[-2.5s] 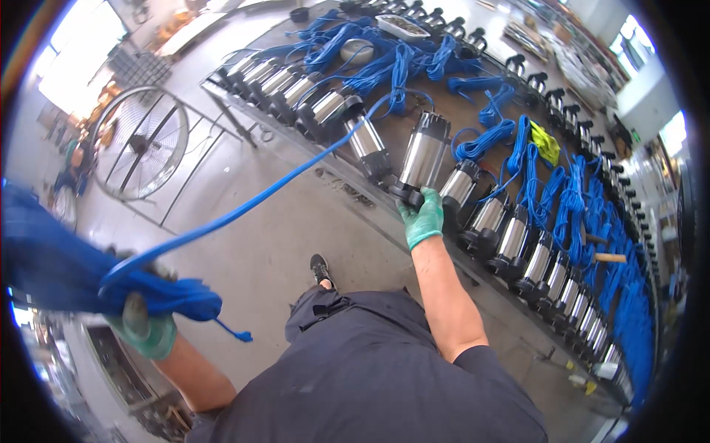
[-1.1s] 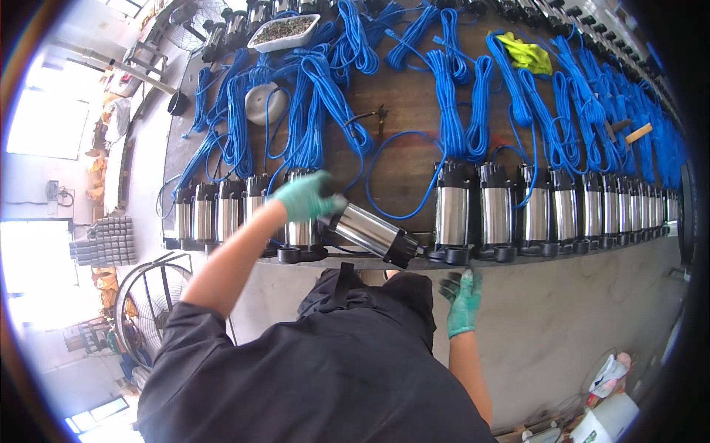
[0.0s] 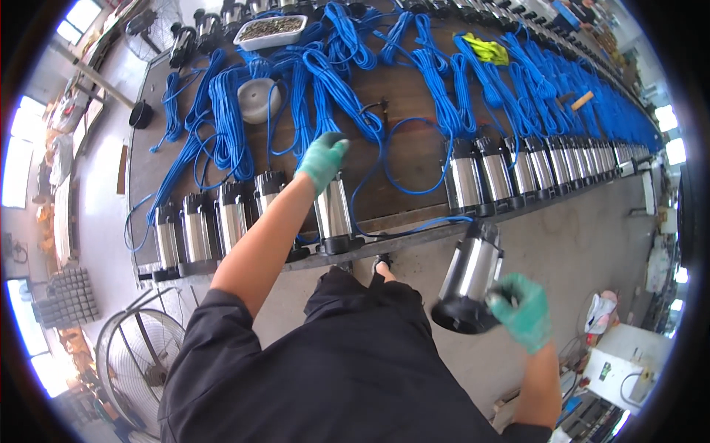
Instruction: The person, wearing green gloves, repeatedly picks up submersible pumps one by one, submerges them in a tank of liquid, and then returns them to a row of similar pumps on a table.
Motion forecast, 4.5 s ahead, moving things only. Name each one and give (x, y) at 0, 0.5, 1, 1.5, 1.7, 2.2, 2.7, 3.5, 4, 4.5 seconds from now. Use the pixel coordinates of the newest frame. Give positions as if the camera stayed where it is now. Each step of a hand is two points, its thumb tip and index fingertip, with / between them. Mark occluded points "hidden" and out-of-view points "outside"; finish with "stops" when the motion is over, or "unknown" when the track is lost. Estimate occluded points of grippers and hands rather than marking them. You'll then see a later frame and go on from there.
steel and black submersible pump: (472, 277) (498, 359) (536, 342) (549, 338) (549, 342) (562, 328) (601, 294) (628, 249) (638, 235) (643, 221)
coiled blue power cable: (343, 94) (335, 88) outside (600, 144) (621, 166) (645, 217) (651, 203) (662, 185) (661, 170) (664, 166)
left hand: (346, 142)/(347, 139) (374, 116)/(367, 126) (482, 69)/(485, 31) (604, 185)/(606, 160) (614, 205)/(613, 193) (640, 234)/(633, 232) (649, 217)/(643, 216) (660, 196)/(656, 194) (659, 181)/(657, 180) (662, 175)/(659, 174)
right hand: (491, 300)/(494, 294) (534, 368)/(537, 378) (571, 356)/(567, 366) (567, 344)/(565, 351) (560, 347)/(557, 356) (570, 334)/(566, 341) (606, 298)/(603, 303) (631, 250)/(630, 254) (643, 237)/(642, 240) (649, 223)/(648, 226)

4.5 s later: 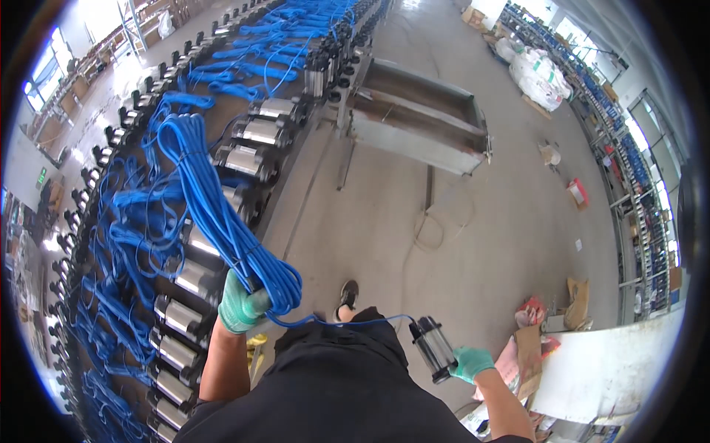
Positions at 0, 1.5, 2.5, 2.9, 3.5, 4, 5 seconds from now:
steel and black submersible pump: (434, 349) (410, 121) (399, 127) stops
coiled blue power cable: (222, 219) (282, 91) (300, 98) stops
metal tube fitting: hidden hidden (489, 161) (471, 139) (439, 131) (439, 132) (436, 139)
left hand: (277, 301)/(282, 277) (315, 91)/(312, 98) (388, 122)/(372, 117) stops
right hand: (451, 369)/(459, 360) (438, 128)/(436, 122) (484, 174)/(489, 179) (472, 150)/(471, 150) (439, 138)/(435, 140) (442, 136)/(436, 144) (435, 140)/(434, 148)

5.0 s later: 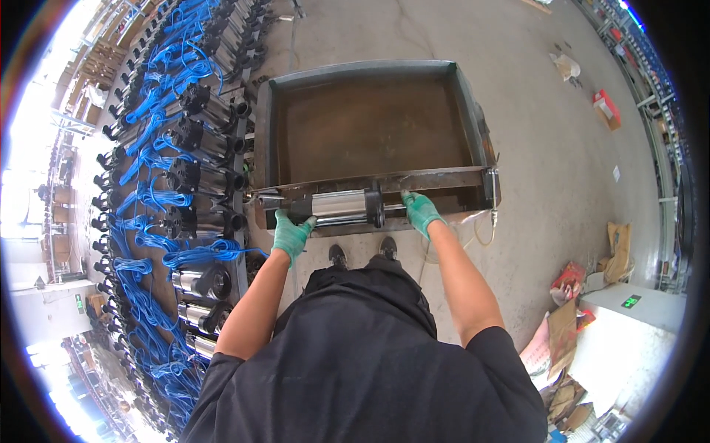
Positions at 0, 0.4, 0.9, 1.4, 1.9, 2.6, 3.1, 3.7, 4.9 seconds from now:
steel and black submersible pump: (338, 207) (338, 208) (338, 207) (337, 210) (331, 208) (328, 210) (330, 211) (333, 211) (353, 209)
air nozzle with hose: (494, 192) (494, 192) (494, 192) (494, 192) (494, 192) (482, 179) (427, 220) (423, 220) (484, 179)
left hand: (314, 218)/(295, 208) (314, 219)/(294, 208) (314, 218)/(295, 208) (313, 220)/(293, 208) (309, 219)/(289, 210) (305, 220)/(286, 209) (308, 221)/(291, 210) (308, 222)/(291, 214) (260, 200)/(256, 205)
right hand: (400, 194)/(402, 201) (404, 196)/(407, 212) (405, 206)/(401, 199) (405, 220)/(400, 199) (424, 199)/(430, 185) (473, 171)/(480, 166) (420, 200)/(413, 202) (422, 197)/(414, 202) (464, 166)/(469, 158)

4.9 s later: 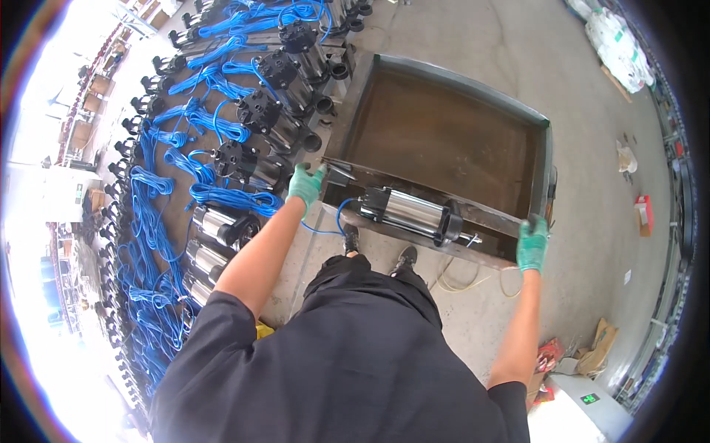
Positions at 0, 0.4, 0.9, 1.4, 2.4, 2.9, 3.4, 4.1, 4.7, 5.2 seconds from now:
metal tube fitting: (339, 172) (341, 174) (337, 192) (343, 190) stops
left hand: (324, 166)/(316, 168) (333, 168)/(334, 166) (326, 186)/(330, 188) (338, 189)/(347, 185) (343, 200)/(347, 186) (341, 202)/(344, 192) (338, 194)/(332, 189) (332, 201)/(328, 197) (337, 197)/(338, 183) (335, 203)/(342, 199)
right hand: (526, 221)/(533, 215) (449, 199)/(453, 194) (454, 200)/(456, 196) (455, 201)/(457, 199) (456, 202)/(458, 201) (455, 202)/(458, 201) (450, 202)/(453, 201) stops

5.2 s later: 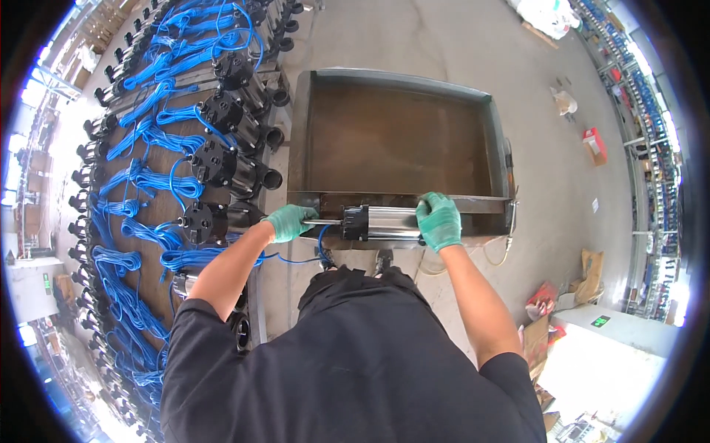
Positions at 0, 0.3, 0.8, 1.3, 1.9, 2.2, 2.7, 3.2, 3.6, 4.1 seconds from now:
air nozzle with hose: (513, 220) (513, 220) (505, 219) (385, 235) (288, 248) (286, 248) (284, 246) (285, 247) (285, 249) (339, 238)
left hand: (310, 234)/(315, 227) (304, 223)/(310, 211) (291, 237)/(283, 211) (382, 212)/(375, 194) (272, 209)/(281, 222) (285, 208)/(289, 221) (285, 211)/(290, 223) (288, 210)/(292, 222) (289, 212)/(293, 223) (308, 198)/(322, 208)
right hand: (423, 203)/(424, 202) (416, 205)/(418, 203) (499, 231)/(498, 235) (372, 256)/(372, 242) (414, 213)/(414, 207) (417, 213)/(416, 208) (419, 213)/(417, 208) (418, 214)/(416, 208) (417, 215)/(415, 207) (383, 260)/(384, 236)

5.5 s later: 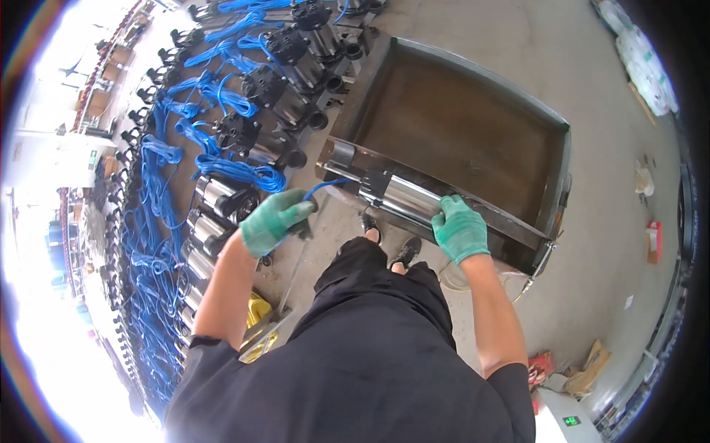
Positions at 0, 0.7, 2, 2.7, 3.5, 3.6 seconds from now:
steel and black submersible pump: (409, 200) (477, 157) (445, 148) stops
left hand: (315, 202)/(316, 211) (386, 129)/(389, 125) (380, 127)/(369, 136) (367, 126)/(366, 119) (365, 128)/(365, 120) (397, 133)/(397, 124)
right hand: (443, 213)/(448, 206) (505, 161)/(509, 160) (538, 205)/(539, 212) stops

